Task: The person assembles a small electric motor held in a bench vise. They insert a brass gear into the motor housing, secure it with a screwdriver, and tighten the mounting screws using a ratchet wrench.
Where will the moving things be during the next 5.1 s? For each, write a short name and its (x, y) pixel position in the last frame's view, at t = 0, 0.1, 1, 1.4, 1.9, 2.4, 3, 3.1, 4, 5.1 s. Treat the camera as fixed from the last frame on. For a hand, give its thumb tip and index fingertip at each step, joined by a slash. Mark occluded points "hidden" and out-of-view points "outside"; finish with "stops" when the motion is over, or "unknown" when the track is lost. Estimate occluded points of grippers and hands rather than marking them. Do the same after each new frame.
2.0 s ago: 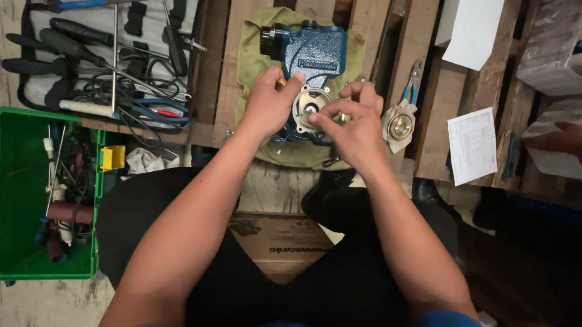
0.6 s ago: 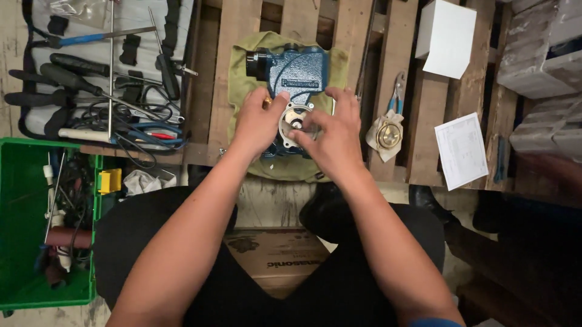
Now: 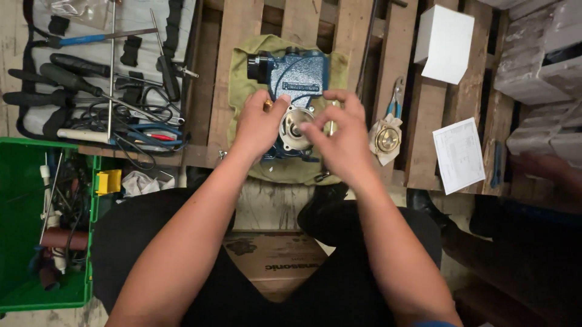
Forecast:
blue electric pump motor: (296, 98) (296, 98) (294, 99) (294, 100) (291, 104) stops
brass toothed impeller gear: (267, 104) hidden hidden hidden hidden (276, 134) (292, 137) (292, 135) hidden hidden
small piece of sandpaper: (307, 127) (315, 107) (339, 117) (336, 115) (334, 114) (359, 104) (343, 137) (340, 136) (336, 123) (328, 129)
left hand: (288, 98)/(274, 113) (287, 98)/(274, 113) (276, 105)/(274, 111) (283, 102)/(275, 112) (284, 111)/(277, 122) (296, 129)/(279, 139) (284, 143)/(312, 107) (285, 146)/(315, 103) (315, 156)/(311, 107) (313, 153)/(312, 108)
right hand: (301, 127)/(315, 133) (316, 117)/(331, 122) (342, 126)/(332, 126) (303, 146)/(321, 127) (323, 134)/(328, 118) (351, 124)/(350, 117) (351, 151)/(339, 129) (344, 146)/(335, 126) (339, 129)/(332, 118) (322, 151)/(325, 124)

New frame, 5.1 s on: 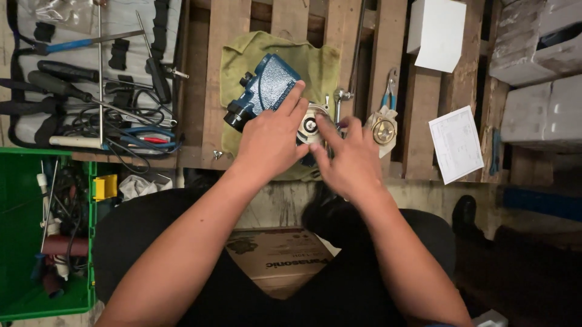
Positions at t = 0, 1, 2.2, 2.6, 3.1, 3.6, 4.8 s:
right hand: (315, 147)/(318, 120) (334, 135)/(329, 120) (313, 136)/(316, 120) (309, 141)/(319, 122) (314, 135)/(317, 125) stops

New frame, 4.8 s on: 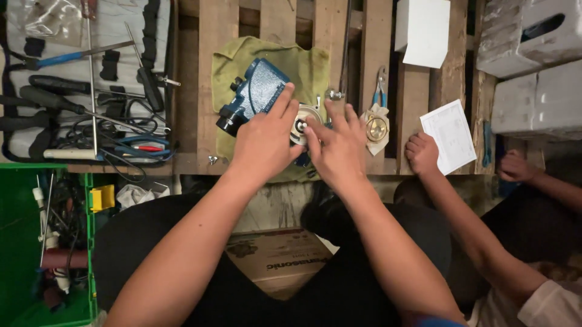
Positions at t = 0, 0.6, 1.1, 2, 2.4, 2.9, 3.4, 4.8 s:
blue electric pump motor: (275, 105) (274, 106) (275, 105) (274, 104) (274, 103) (274, 103) (273, 102) (284, 123)
small piece of sandpaper: hidden (324, 114) (317, 126) (332, 120) (309, 134) (304, 137) (313, 124) (315, 116)
right hand: (307, 132)/(308, 120) (326, 121)/(324, 118) (310, 136)/(314, 128) (346, 123)/(339, 118) (322, 129)/(323, 120) (311, 136)/(318, 131) (319, 117)/(326, 119) (315, 129)/(313, 122)

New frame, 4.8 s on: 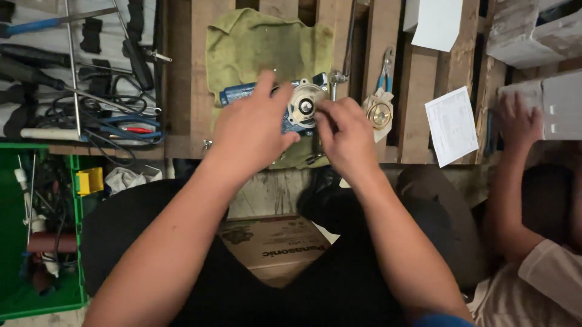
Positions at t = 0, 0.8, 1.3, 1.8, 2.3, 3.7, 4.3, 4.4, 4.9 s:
small piece of sandpaper: (318, 99) (330, 104) hidden hidden hidden hidden hidden hidden (310, 101)
left hand: (294, 140)/(286, 93) (298, 135)/(286, 92) (299, 134)/(286, 93) (302, 134)/(288, 93) (303, 131)/(288, 90) (301, 133)/(287, 93) stops
right hand: (318, 114)/(316, 106) (328, 114)/(330, 107) (314, 122)/(313, 100) (319, 124)/(317, 108) (316, 125)/(315, 105) (318, 115)/(318, 106) (319, 121)/(316, 106) (320, 119)/(316, 105) (317, 105)/(318, 102)

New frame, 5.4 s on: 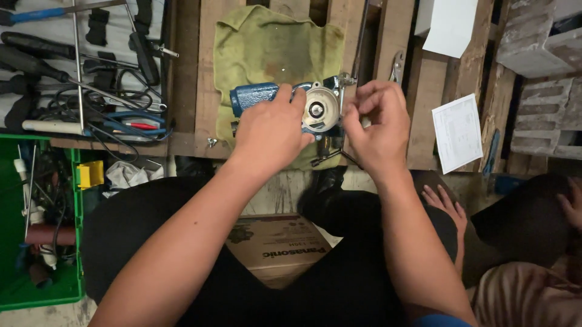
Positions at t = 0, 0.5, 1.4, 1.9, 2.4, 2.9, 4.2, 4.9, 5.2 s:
small piece of sandpaper: (344, 114) (331, 100) (316, 100) (324, 104) (318, 99) (344, 110) hidden (336, 114) (327, 110)
right hand: (348, 105)/(365, 113) (332, 106)/(337, 99) (326, 116)/(321, 105) (329, 119)/(322, 106) (326, 120)/(319, 104) (339, 120)/(341, 116) (314, 131)/(330, 108) (342, 127)/(340, 107) (325, 132)/(322, 111)

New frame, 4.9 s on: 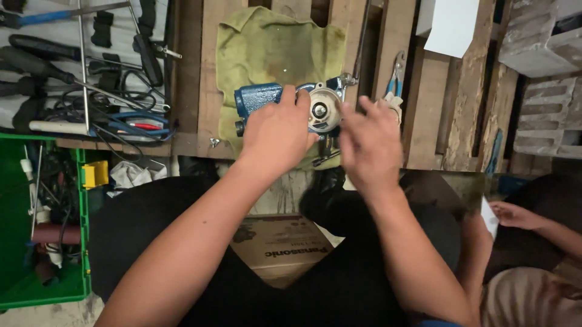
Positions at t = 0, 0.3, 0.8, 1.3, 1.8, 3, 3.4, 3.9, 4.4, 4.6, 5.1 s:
blue electric pump motor: (296, 109) (296, 109) (294, 110) (298, 120) (288, 115) stops
brass toothed impeller gear: hidden hidden hidden (296, 114) (278, 108) (196, 49) (216, 48) (276, 71) (277, 77) (276, 79) (274, 85)
small piece of sandpaper: (337, 113) (328, 109) (334, 116) (445, 109) (390, 76) (267, 179) hidden hidden hidden hidden hidden
left hand: (314, 141)/(301, 96) (312, 138)/(300, 96) (312, 139)/(300, 96) (321, 116)/(312, 87) (292, 80)/(320, 62) (186, 46)/(161, 2) (208, 37)/outside (282, 66)/(269, 42) (283, 71)/(270, 50) (284, 73)/(270, 54) (282, 78)/(269, 63)
right hand: (343, 125)/(341, 106) (326, 131)/(323, 110) (341, 124)/(332, 112) (472, 99)/(463, 86) (407, 84)/(405, 75) (281, 182)/(279, 182) (276, 176)/(276, 159) (263, 169)/(276, 148) (256, 171)/(259, 150) (259, 165)/(260, 162) (257, 154)/(256, 153)

